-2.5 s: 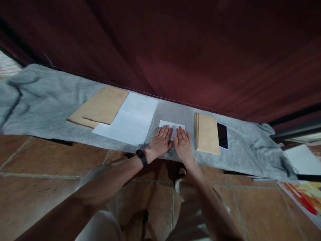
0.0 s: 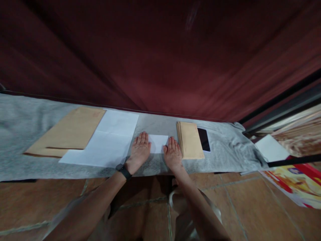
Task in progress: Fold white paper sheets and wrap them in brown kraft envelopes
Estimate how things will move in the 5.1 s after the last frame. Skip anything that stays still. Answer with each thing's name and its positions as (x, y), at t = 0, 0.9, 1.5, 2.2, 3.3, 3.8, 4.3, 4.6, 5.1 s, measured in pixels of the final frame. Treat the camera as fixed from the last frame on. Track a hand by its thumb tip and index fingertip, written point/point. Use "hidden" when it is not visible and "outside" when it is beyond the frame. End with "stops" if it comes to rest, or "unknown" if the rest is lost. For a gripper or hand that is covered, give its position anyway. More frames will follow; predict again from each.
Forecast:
left hand: (149, 144)/(147, 135) (148, 140)/(148, 135) (147, 138)/(147, 137) (148, 137)/(147, 136) (147, 144)/(148, 141) (144, 148)/(145, 144) (160, 148)/(159, 138) (159, 148)/(156, 138) (154, 147)/(152, 137)
right hand: (166, 147)/(170, 139) (163, 150)/(163, 141) (155, 155)/(159, 143) (170, 144)/(166, 140) (154, 146)/(153, 137) (152, 148)/(153, 140) (153, 151)/(153, 140) (158, 148)/(158, 138) (161, 146)/(164, 138)

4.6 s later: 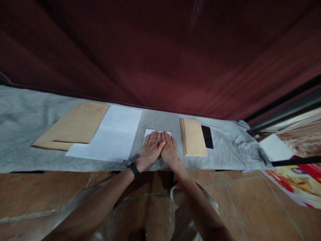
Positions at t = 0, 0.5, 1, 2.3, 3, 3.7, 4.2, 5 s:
left hand: (162, 144)/(160, 134) (157, 143)/(155, 133) (152, 139)/(148, 130) (160, 143)/(162, 135) (157, 138)/(156, 129) (159, 149)/(159, 138) (163, 154)/(162, 142) (163, 155)/(164, 144)
right hand: (161, 144)/(162, 134) (164, 143)/(168, 134) (168, 143)/(171, 134) (166, 150)/(164, 142) (167, 143)/(168, 135) (167, 142)/(170, 134) (163, 143)/(163, 135) (169, 143)/(171, 134)

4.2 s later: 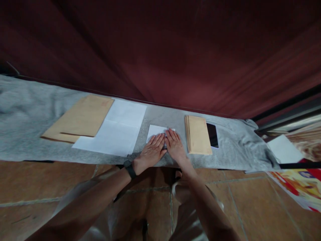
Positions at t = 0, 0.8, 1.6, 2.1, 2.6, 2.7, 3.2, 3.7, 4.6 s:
folded white paper sheet: (161, 136) (161, 136) (162, 136) (161, 136) (161, 135) (160, 136) (161, 135) (163, 134) (168, 130)
left hand: (166, 150)/(166, 139) (166, 151)/(168, 141) (165, 150)/(163, 137) (157, 142)/(153, 131) (153, 136)/(151, 126) (153, 136)/(152, 126) (151, 137)/(148, 124) (153, 134)/(150, 125) (159, 137)/(159, 136)
right hand: (166, 139)/(166, 131) (172, 139)/(175, 131) (167, 140)/(168, 131) (171, 139)/(174, 130) (173, 138)/(175, 130) (173, 138)/(175, 130) (173, 138)/(175, 130) (164, 144)/(162, 133) (172, 134)/(171, 133)

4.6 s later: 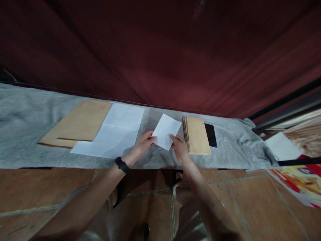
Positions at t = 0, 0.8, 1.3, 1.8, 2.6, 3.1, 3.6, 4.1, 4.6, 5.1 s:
folded white paper sheet: (166, 132) (162, 137) (165, 136) (164, 138) (163, 138) (163, 138) (163, 139) (163, 138) (163, 138) (165, 134)
left hand: (158, 138)/(158, 138) (152, 135)/(152, 129) (155, 135)/(157, 129) (165, 147)/(161, 135) (157, 146)/(160, 134) (159, 145)/(158, 134) (158, 145)/(155, 134) (158, 145)/(154, 134) (158, 145)/(154, 134) (152, 136)/(151, 132)
right hand: (170, 135)/(170, 135) (172, 140)/(177, 138) (172, 141)/(176, 141) unknown

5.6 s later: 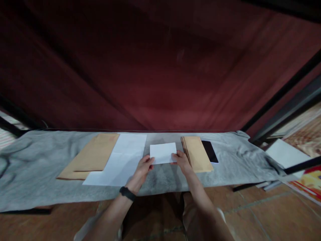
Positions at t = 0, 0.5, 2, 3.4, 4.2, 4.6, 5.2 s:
folded white paper sheet: (164, 153) (166, 151) (168, 158) (169, 158) (169, 156) stops
left hand: (157, 158)/(154, 159) (159, 159)/(157, 159) (167, 163)/(167, 154) (169, 165)/(167, 157) (159, 158)/(156, 148) (156, 154)/(154, 149) (159, 156)/(158, 155)
right hand: (172, 154)/(173, 155) (174, 153)/(174, 153) (169, 159)/(168, 152) (177, 159)/(180, 152) (178, 155)/(180, 157) (176, 156)/(177, 158) (175, 156)/(176, 156)

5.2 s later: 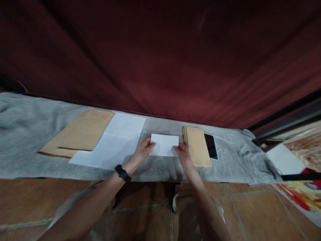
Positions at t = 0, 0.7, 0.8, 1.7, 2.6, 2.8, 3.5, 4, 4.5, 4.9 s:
folded white paper sheet: (165, 145) (166, 143) (166, 143) (165, 147) (163, 148) (163, 148) (162, 148) (159, 153) stops
brown kraft envelope: (87, 131) (87, 131) (87, 131) (87, 131) (87, 131) (87, 129) (112, 116) (151, 132) (157, 134) (163, 139)
left hand: (156, 145)/(155, 143) (157, 149)/(156, 143) (158, 149)/(156, 144) (154, 153)/(154, 141) (102, 133)/(88, 126) (96, 136)/(79, 130) (117, 127)/(111, 131) (151, 143)/(146, 141) (157, 146)/(153, 145) (160, 158)/(163, 142)

